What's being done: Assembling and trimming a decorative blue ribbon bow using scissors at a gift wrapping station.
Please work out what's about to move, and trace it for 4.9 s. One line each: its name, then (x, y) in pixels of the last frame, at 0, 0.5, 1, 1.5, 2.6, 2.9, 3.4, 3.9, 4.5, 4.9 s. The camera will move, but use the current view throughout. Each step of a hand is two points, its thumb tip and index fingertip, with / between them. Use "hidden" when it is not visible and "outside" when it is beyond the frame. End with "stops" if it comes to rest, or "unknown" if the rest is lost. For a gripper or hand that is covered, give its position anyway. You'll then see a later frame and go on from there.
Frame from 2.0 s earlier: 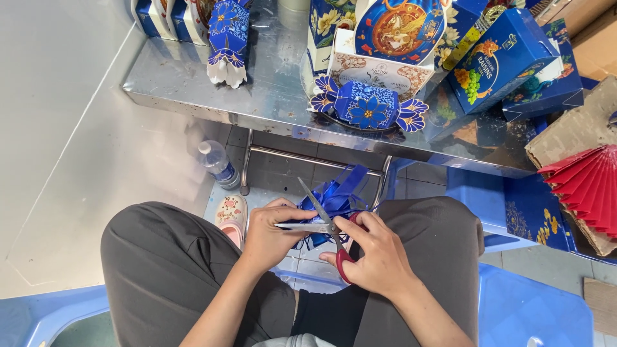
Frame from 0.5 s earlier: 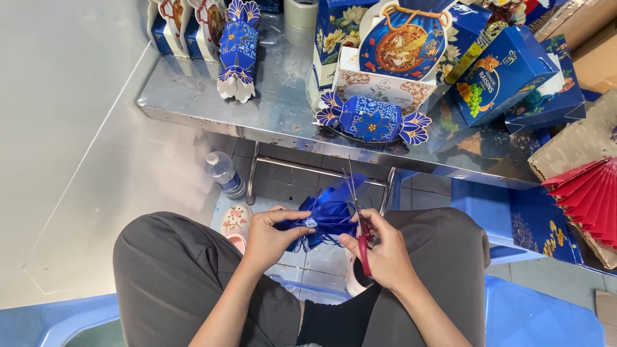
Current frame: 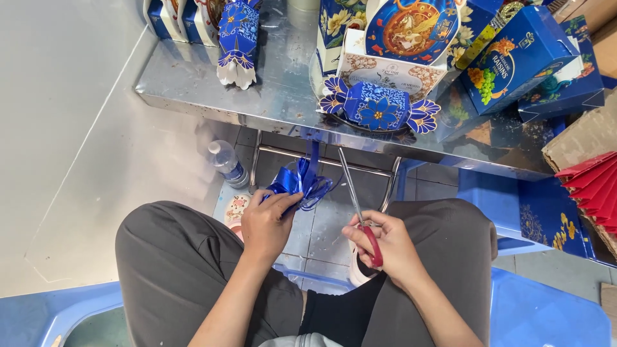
red-handled scissors: (361, 218) (334, 229) (341, 227) (337, 226) (332, 229) (334, 232) (338, 223) (349, 218) (341, 222) (340, 224)
blue ribbon bow: (300, 185) (329, 202) (330, 211) (326, 215) (320, 223) (322, 224) (326, 210) (327, 204) (325, 214) (324, 215)
left hand: (295, 204)/(299, 194) (310, 217)/(313, 207) (315, 225)/(319, 212) (316, 228)/(316, 211) (318, 230)/(316, 212) (319, 232)/(316, 216) (321, 221)/(319, 208) (320, 214)/(317, 200) (320, 218)/(317, 206) (316, 222)/(313, 209)
right hand: (340, 234)/(347, 231) (333, 251)/(340, 226) (337, 251)/(346, 222) (333, 251)/(341, 223) (332, 255)/(337, 227) (342, 257)/(340, 231) (332, 250)/(340, 224) (336, 243)/(352, 219) (334, 250)/(351, 219) (341, 245)/(346, 217)

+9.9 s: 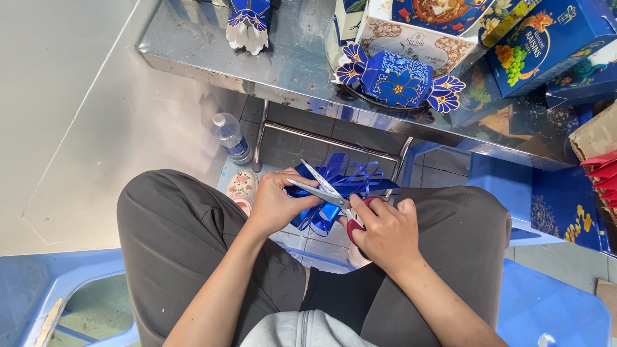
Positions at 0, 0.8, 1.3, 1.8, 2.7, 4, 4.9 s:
red-handled scissors: (343, 202) (397, 182) (361, 191) (346, 198) (345, 197) (346, 199) (343, 207)
blue ribbon bow: (331, 193) (330, 179) (333, 180) (332, 181) (331, 180) (331, 179) (333, 184)
right hand: (353, 222)/(348, 199) (377, 193)/(378, 181) (344, 216)/(360, 197) (339, 218)/(353, 195) (334, 221)/(353, 196) (336, 223)/(352, 200) (333, 229)/(348, 207)

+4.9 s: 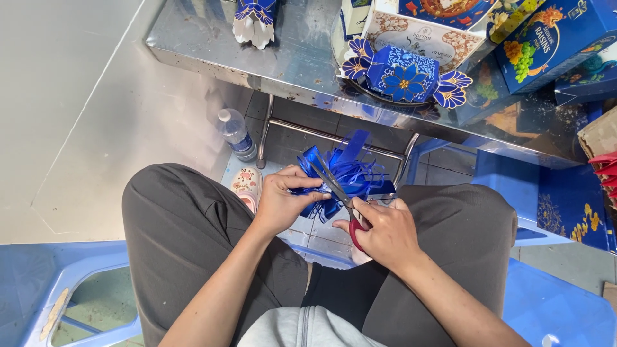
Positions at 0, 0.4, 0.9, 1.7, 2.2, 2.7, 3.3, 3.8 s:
red-handled scissors: (347, 201) (338, 203) (340, 205) (345, 206) (342, 202) (347, 206) (412, 175) (404, 173)
blue ribbon bow: (337, 178) (335, 183) (333, 189) (333, 191) (331, 187) (329, 190) (336, 166) (289, 143)
left hand: (327, 198)/(324, 182) (324, 202)/(323, 184) (325, 203)/(322, 187) (320, 202)/(321, 186) (325, 199)/(324, 183) (324, 203)/(323, 187) (324, 174)/(320, 160) (291, 159)/(295, 163)
right hand: (337, 224)/(352, 202) (329, 233)/(346, 207) (336, 231)/(350, 208) (359, 229)/(353, 207) (345, 226)/(349, 203) (358, 228)/(353, 205) (396, 178)/(391, 185) (381, 180)/(382, 188)

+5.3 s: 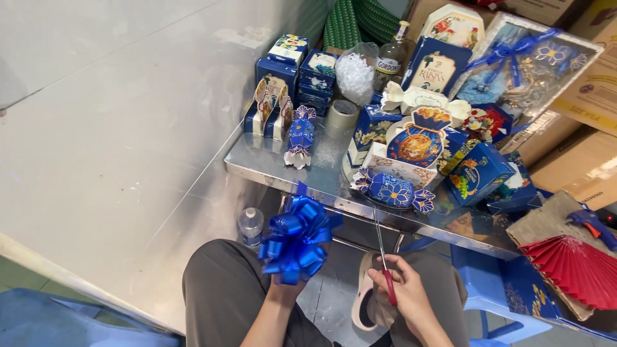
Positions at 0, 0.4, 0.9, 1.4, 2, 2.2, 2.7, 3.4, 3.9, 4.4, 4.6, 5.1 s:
red-handled scissors: (384, 260) (378, 259) (378, 250) (342, 267) (349, 266) (343, 271) (341, 270) (338, 274) (336, 270) stops
blue ribbon bow: (297, 238) (291, 249) (321, 253) (318, 244) (312, 242) (306, 238) (319, 241) (322, 248) stops
left hand: (283, 268)/(282, 267) (302, 255)/(298, 253) (315, 247)/(314, 240) (320, 266)/(315, 242) (303, 249)/(297, 240) (304, 249)/(295, 243) (320, 255)/(302, 257) (321, 261)/(310, 254) stops
right hand: (370, 270)/(376, 262) (365, 267)/(371, 257) (364, 258)/(373, 241) (345, 293)/(348, 269) (347, 294)/(353, 274) (343, 294)/(349, 272) (337, 293)/(347, 268) (333, 297)/(343, 272) stops

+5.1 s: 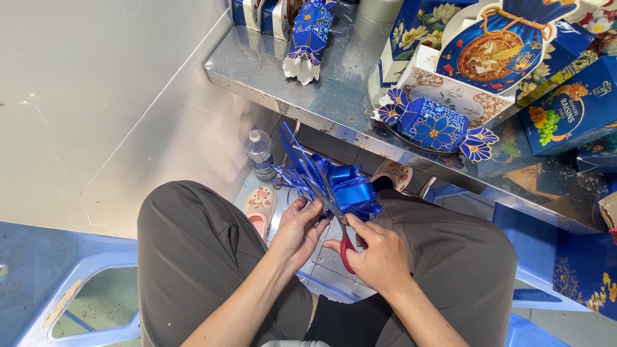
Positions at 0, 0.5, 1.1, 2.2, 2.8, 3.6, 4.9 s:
red-handled scissors: (339, 214) (337, 215) (395, 199) (350, 211) (351, 209) (345, 215) (341, 217)
blue ribbon bow: (328, 184) (330, 183) (310, 182) (330, 189) (334, 186) (330, 184) (325, 186)
left hand: (320, 202)/(310, 199) (316, 200)/(303, 201) (302, 193)/(287, 203) (317, 199)/(313, 198) (320, 203)/(319, 198) (323, 205)/(297, 214) (321, 202)/(297, 217)
right hand: (327, 246)/(346, 216) (322, 252)/(341, 215) (367, 215)/(373, 203) (339, 236)/(360, 210) (343, 232)/(362, 207) (333, 239)/(355, 211) (330, 239)/(348, 216)

